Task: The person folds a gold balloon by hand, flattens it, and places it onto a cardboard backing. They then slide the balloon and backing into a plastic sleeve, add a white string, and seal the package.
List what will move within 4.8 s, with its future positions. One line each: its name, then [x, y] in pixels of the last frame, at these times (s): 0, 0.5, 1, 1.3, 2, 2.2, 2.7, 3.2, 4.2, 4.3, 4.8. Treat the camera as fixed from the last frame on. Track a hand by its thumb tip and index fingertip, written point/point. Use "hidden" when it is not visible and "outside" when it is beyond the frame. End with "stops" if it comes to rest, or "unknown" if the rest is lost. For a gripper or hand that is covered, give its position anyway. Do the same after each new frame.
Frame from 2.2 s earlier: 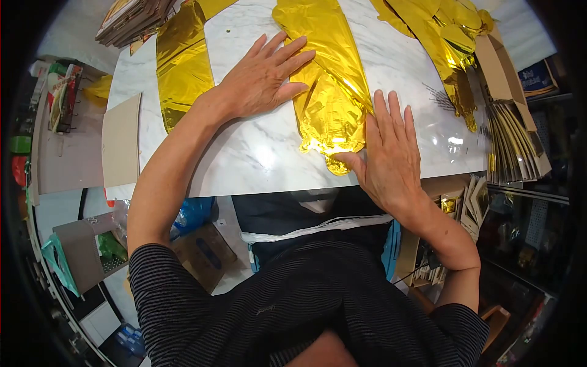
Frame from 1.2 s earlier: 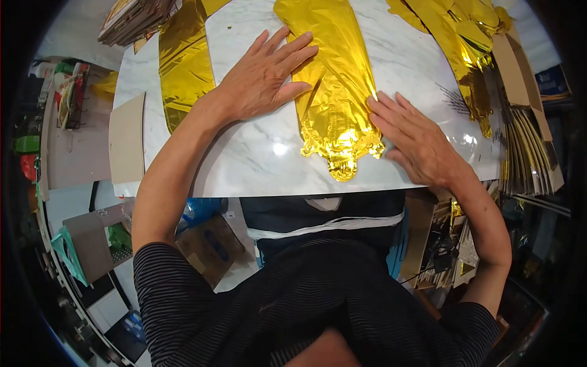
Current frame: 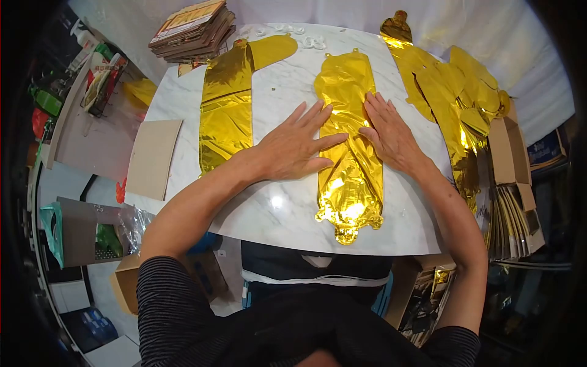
left hand: [329, 162]/[346, 135] [330, 162]/[345, 135] [328, 163]/[344, 137] [328, 161]/[344, 132] [324, 79]/[317, 73] [327, 73]/[324, 69] [339, 78]/[333, 72] [351, 77]/[344, 76] [330, 150]/[342, 120] [330, 154]/[343, 116] [332, 161]/[343, 119]
right hand: [365, 128]/[368, 101] [364, 143]/[365, 114] [349, 155]/[359, 121] [349, 156]/[353, 123] stops

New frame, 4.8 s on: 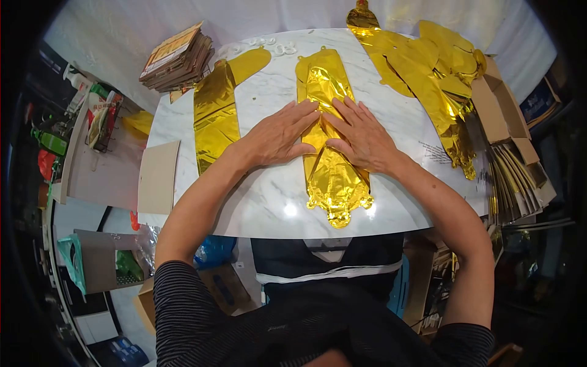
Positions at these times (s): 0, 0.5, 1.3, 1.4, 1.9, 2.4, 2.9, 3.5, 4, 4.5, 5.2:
gold foil balloon: [330, 131] [331, 131] [330, 136] [330, 137] [330, 138] [330, 139] [331, 137] [329, 129] [326, 91] [324, 81] [322, 88]
left hand: [314, 151]/[318, 112] [313, 149]/[318, 113] [315, 149]/[324, 123] [315, 148]/[325, 123] unknown
right hand: [332, 141]/[327, 112] [344, 110]/[332, 93] [394, 146]/[364, 138] [395, 157]/[371, 153] [386, 197]/[377, 193] [395, 183]/[383, 177] [362, 144]/[351, 136] [355, 133]/[341, 126] [346, 105]/[359, 115] [345, 97]/[351, 104] [351, 111]/[356, 96]

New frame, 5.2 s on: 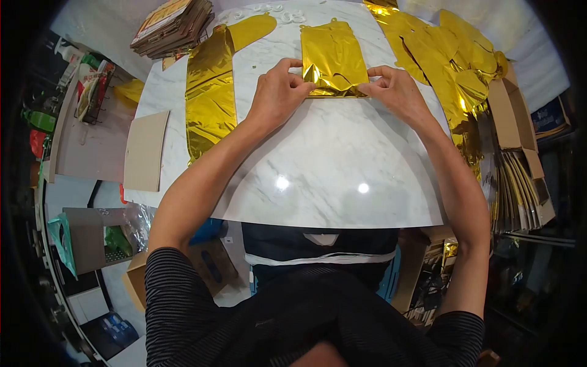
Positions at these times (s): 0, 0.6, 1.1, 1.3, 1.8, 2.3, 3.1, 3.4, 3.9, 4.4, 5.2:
left hand: [311, 87]/[300, 69] [310, 86]/[303, 60] [312, 87]/[312, 78] [313, 89]/[309, 71] [307, 90]/[301, 71] [304, 92]/[304, 79] [339, 144]/[335, 93] [340, 144]/[333, 92] [342, 132]/[331, 82] [340, 89]/[328, 53] [342, 91]/[339, 59]
right hand: [363, 91]/[369, 75] [357, 84]/[370, 87] [358, 83]/[372, 89] [358, 82]/[373, 88] [357, 83]/[372, 90] [357, 80]/[377, 92] [356, 80]/[373, 90] [363, 92]/[369, 88] [366, 90]/[372, 85] [365, 91]/[372, 85] [391, 110]/[371, 84]

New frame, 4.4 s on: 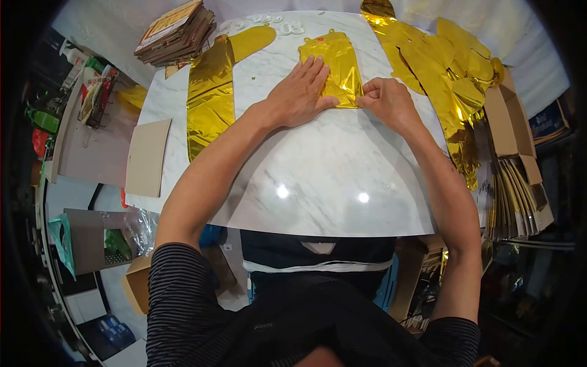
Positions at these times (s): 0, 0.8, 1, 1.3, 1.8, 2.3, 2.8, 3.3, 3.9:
left hand: [336, 100]/[325, 64] [338, 102]/[336, 71] [338, 102]/[335, 69] [338, 102]/[334, 67] [337, 103]/[334, 67] [338, 103]/[340, 70] [340, 103]/[346, 75] stops
right hand: [361, 102]/[368, 96] [387, 120]/[366, 94] [357, 119]/[349, 88] [353, 123]/[353, 92] [391, 103]/[365, 81] [389, 101]/[362, 85] stops

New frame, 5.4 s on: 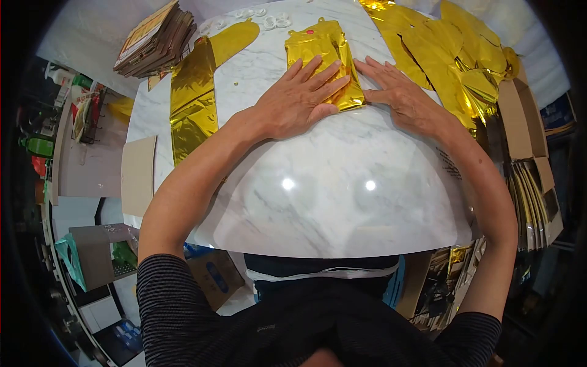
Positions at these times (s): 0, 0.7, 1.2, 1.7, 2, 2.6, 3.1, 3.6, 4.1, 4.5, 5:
right hand: [396, 99]/[362, 95] [396, 115]/[362, 102] [367, 121]/[357, 89] [357, 88]/[346, 65] [353, 50]/[346, 33] [380, 123]/[366, 93] [356, 82]/[346, 53] [353, 84]/[343, 59] stops

